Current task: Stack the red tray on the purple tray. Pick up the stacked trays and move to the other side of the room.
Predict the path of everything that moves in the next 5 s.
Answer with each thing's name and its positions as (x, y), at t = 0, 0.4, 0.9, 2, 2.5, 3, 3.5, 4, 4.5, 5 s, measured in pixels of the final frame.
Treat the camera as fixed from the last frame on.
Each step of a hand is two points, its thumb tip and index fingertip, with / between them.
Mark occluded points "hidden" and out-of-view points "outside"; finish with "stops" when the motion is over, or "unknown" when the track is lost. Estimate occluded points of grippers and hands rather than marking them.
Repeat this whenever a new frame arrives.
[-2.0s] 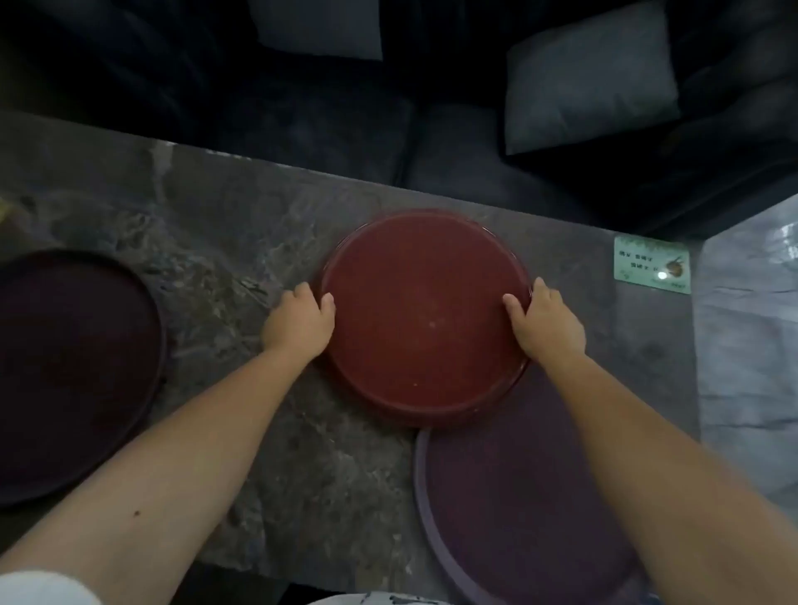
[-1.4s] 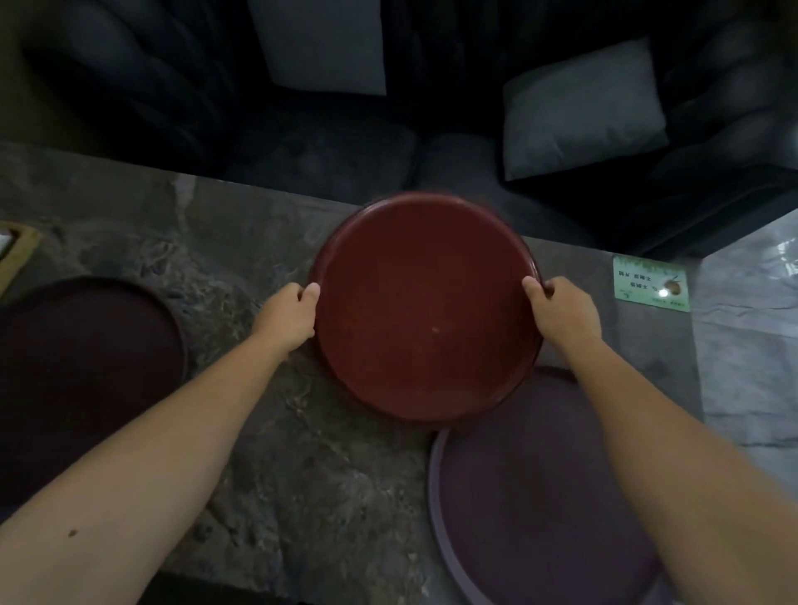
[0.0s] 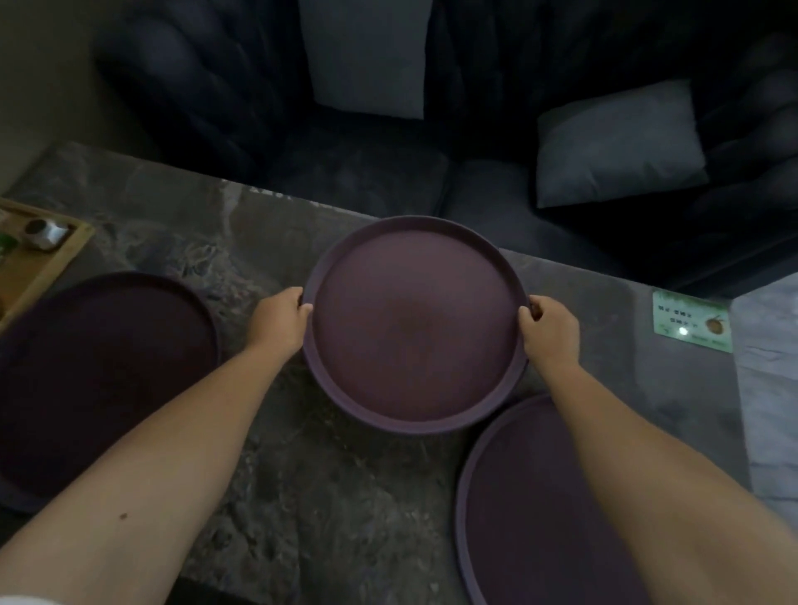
round tray with red underside: (415, 324) (403, 316) (399, 314) (395, 309) (395, 309) (395, 309) (395, 309) (395, 309) (395, 309) hidden
round purple tray: (571, 521) (571, 521) (571, 521) (571, 521) (571, 521) (571, 521) (570, 548) (537, 506) (442, 407) (406, 324)
left hand: (305, 302)/(302, 306) (303, 297)/(298, 295) (299, 299)/(288, 292) (465, 479)/(474, 415) (515, 519)/(511, 452) (486, 510)/(466, 455) (471, 482)/(438, 481) (405, 460)/(380, 455) (316, 360)/(299, 364) (303, 278)/(286, 280)
right hand: (526, 309)/(526, 322) (503, 307)/(505, 317) (498, 306)/(509, 302) (568, 530)/(615, 496) (667, 590)/(706, 554) (692, 577)/(730, 552) (711, 569)/(730, 579) (703, 518)/(706, 505) (578, 405)/(587, 393) (513, 323)/(523, 319)

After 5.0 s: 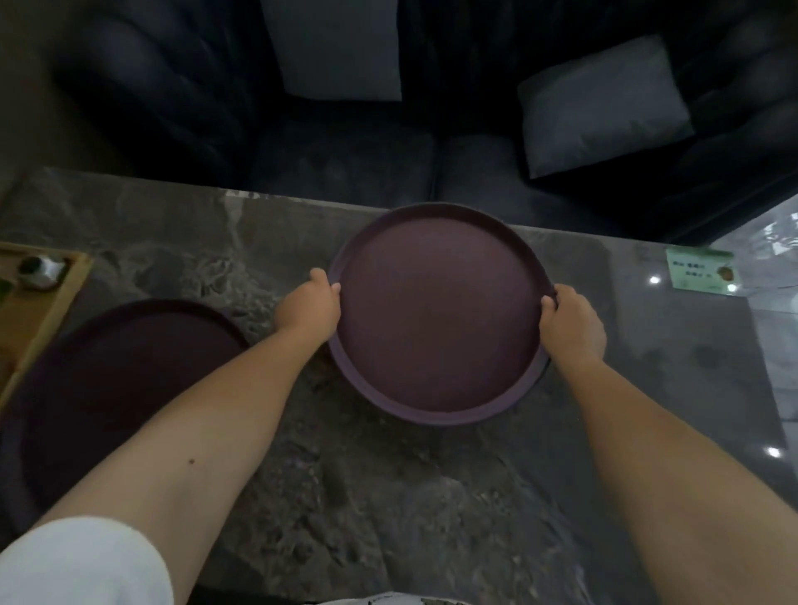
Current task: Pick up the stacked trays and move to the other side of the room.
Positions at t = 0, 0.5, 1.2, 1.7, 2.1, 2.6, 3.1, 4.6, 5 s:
round purple tray: (440, 313) (433, 304) (436, 309) (438, 310) (436, 319) (411, 334) (276, 380) (157, 418) (155, 418)
left hand: (333, 282)/(314, 286) (334, 276)/(319, 281) (337, 282)/(323, 285) (337, 282)/(324, 288) (330, 293)/(320, 303) (283, 333)/(276, 346) (112, 420)/(121, 440) outside outside
right hand: (549, 298)/(556, 292) (532, 291)/(539, 283) (537, 300)/(543, 296) (537, 302)/(544, 298) (537, 303)/(545, 293) (522, 291)/(514, 293) (376, 308)/(375, 301) (248, 354)/(263, 343) (247, 350)/(265, 346)

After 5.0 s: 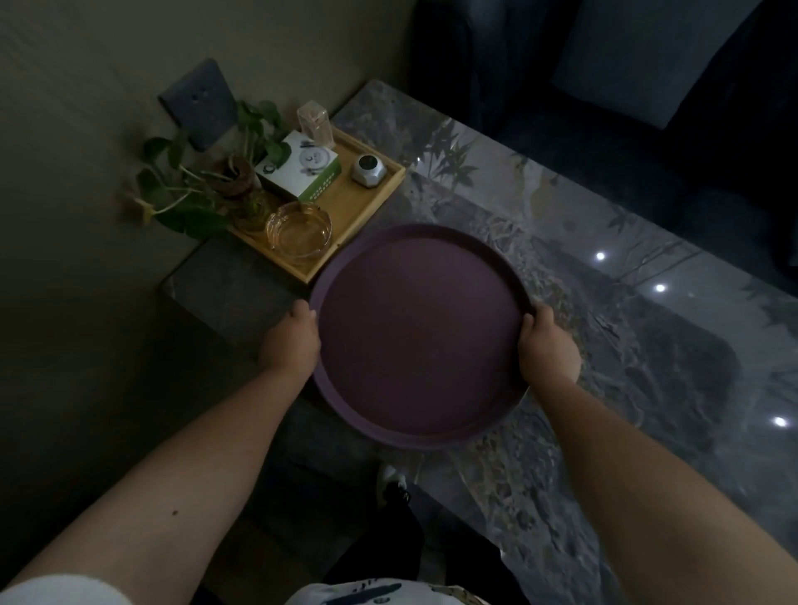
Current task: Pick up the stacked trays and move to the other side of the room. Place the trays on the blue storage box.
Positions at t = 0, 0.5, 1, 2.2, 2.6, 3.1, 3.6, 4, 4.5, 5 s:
round purple tray: (420, 334) (420, 335) (495, 364) outside outside outside outside outside outside outside
left hand: (311, 313)/(306, 323) (310, 303)/(308, 321) (389, 294)/(382, 313) outside outside outside outside outside outside outside
right hand: (528, 315)/(534, 317) (529, 314)/(534, 327) (623, 374)/(619, 396) outside outside outside outside outside outside outside

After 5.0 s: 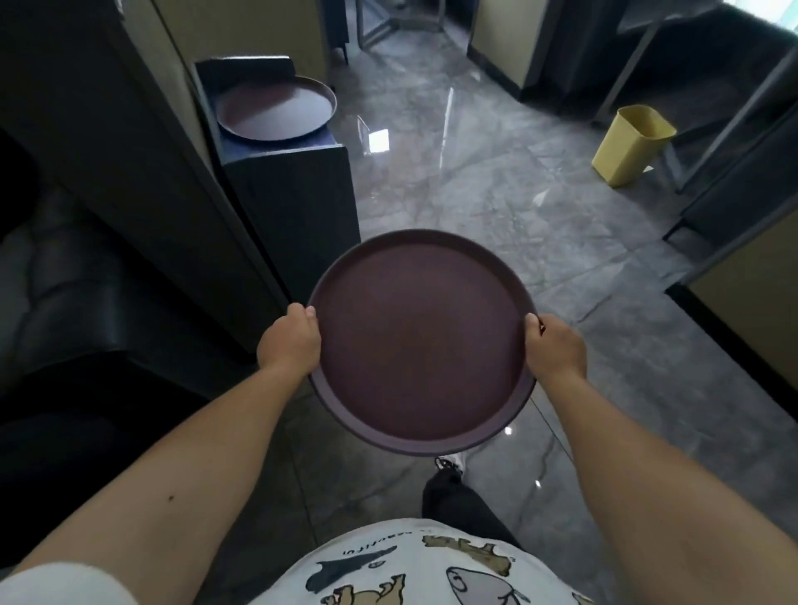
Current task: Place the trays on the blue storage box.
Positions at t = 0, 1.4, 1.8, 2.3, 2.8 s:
round purple tray: (423, 341) (317, 98) (295, 90) (281, 100) (280, 107)
left hand: (307, 305)/(303, 327) (233, 96)/(236, 119) (227, 105)/(233, 128) (225, 121)/(229, 142) (228, 123)/(229, 139)
right hand: (532, 315)/(534, 334) (372, 59)/(380, 77) (327, 45)/(336, 59) (304, 61)/(315, 71) (306, 73)/(316, 83)

